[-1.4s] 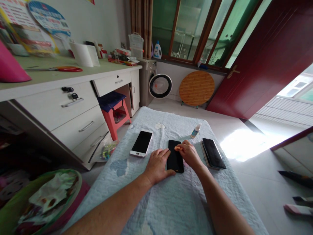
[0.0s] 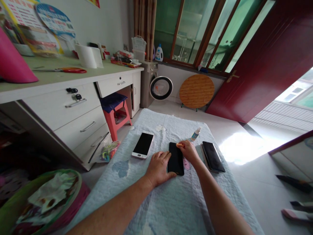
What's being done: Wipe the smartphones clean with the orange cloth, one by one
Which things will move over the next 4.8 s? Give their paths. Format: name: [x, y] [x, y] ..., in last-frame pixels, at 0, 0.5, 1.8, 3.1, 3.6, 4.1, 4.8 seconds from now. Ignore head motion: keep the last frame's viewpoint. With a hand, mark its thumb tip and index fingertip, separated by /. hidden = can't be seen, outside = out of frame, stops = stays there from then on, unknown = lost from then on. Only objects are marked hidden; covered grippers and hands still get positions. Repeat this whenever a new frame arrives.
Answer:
orange cloth: [179, 145] [182, 170] [185, 155] [183, 150] [181, 142] [170, 139] [179, 142]
right hand: [179, 145]/[178, 146] [184, 172]/[179, 172] [184, 154]/[182, 156] [185, 149]/[183, 151] [183, 143]/[181, 145] [172, 141]/[170, 143] [181, 142]/[179, 145]

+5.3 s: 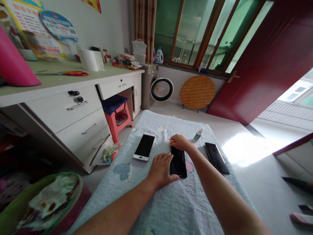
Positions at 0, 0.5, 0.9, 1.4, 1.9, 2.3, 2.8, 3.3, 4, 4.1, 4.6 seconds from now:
orange cloth: [172, 142] [171, 143] [171, 145] [170, 147] [172, 170] [172, 147] [173, 141] [186, 146] [189, 170] [189, 174] [189, 179]
left hand: [178, 178]/[174, 155] [176, 176]/[168, 146] [177, 176]/[169, 147] [177, 176]/[170, 147] [176, 175]/[168, 147] [177, 176]/[171, 152] [178, 177]/[175, 158] [179, 177]/[175, 158] [179, 176]/[176, 158] [178, 176]/[176, 158] [172, 166]/[176, 158]
right hand: [173, 143]/[171, 145] [171, 157]/[169, 160] [171, 159]/[170, 161] [171, 147]/[170, 149] [173, 171]/[171, 176] [173, 148]/[170, 149] [174, 141]/[172, 143] [187, 146]/[186, 151] [189, 170]/[191, 178] [190, 174]/[192, 181] [189, 180]/[188, 180]

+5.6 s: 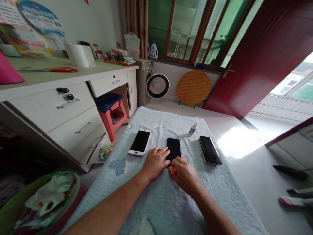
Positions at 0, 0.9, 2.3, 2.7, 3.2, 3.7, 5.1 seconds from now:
orange cloth: [173, 170] [169, 169] [187, 164] [184, 163] [185, 161] [176, 157] [176, 165]
left hand: [169, 162]/[170, 152] [169, 162]/[170, 152] [169, 162]/[171, 151] [170, 161]/[170, 152] [172, 170]/[170, 152] stops
right hand: [173, 167]/[173, 170] [170, 167]/[170, 170] [187, 165]/[187, 167] [182, 162]/[182, 165] [183, 159]/[183, 162] [177, 157]/[175, 159] [176, 166]/[174, 168]

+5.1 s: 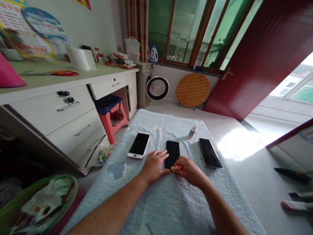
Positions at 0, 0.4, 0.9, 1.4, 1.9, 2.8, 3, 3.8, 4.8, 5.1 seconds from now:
orange cloth: [176, 168] [181, 155] [183, 159] [186, 157] [180, 161] [181, 159] [180, 158] [178, 158] [174, 160] [176, 156]
black smartphone with a white label on its back: [173, 156] [173, 156] [173, 156] [173, 153] [168, 151] [171, 154] [171, 154] stops
left hand: [172, 172]/[170, 155] [171, 172]/[170, 156] [171, 171]/[170, 156] [174, 172]/[171, 154] [176, 165]/[170, 151] [169, 164]/[166, 147] [169, 168]/[167, 149] [168, 171]/[166, 151] [171, 173]/[169, 158] [170, 172]/[169, 157]
right hand: [175, 169]/[173, 171] [180, 156]/[179, 158] [181, 158]/[181, 160] [184, 153]/[183, 154] [179, 158]/[177, 158] [177, 157]/[176, 155] [177, 157]/[175, 156] [176, 157]/[176, 159] [174, 159]/[174, 162] [177, 157]/[175, 160]

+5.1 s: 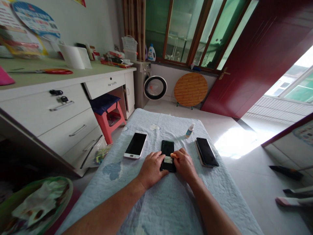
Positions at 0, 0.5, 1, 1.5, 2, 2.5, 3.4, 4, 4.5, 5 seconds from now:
orange cloth: [174, 155] [169, 164] [166, 159] [164, 161] [163, 169] [172, 170] [162, 167] [170, 159] [164, 162] [167, 169]
right hand: [175, 157]/[172, 159] [170, 165]/[169, 170] [168, 160]/[165, 162] [165, 161]/[162, 162] [164, 170]/[160, 172] [175, 171]/[172, 174] [162, 167]/[160, 170] [171, 158]/[170, 162] [166, 164]/[162, 165] [168, 171]/[165, 172]

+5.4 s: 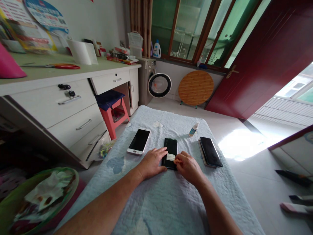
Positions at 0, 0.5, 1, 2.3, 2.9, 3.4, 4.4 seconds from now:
orange cloth: [177, 161] [176, 168] [178, 159] [176, 159] [167, 151] [164, 157] [164, 144]
left hand: [166, 170]/[169, 153] [165, 170]/[169, 153] [166, 169]/[169, 153] [167, 170]/[167, 151] [167, 170]/[168, 146] [166, 170]/[165, 140] [166, 170]/[163, 139]
right hand: [179, 163]/[176, 164] [179, 171]/[175, 171] [179, 160]/[177, 161] [175, 158]/[174, 161] [167, 150]/[166, 154] [165, 156]/[164, 161] [164, 144]/[164, 147]

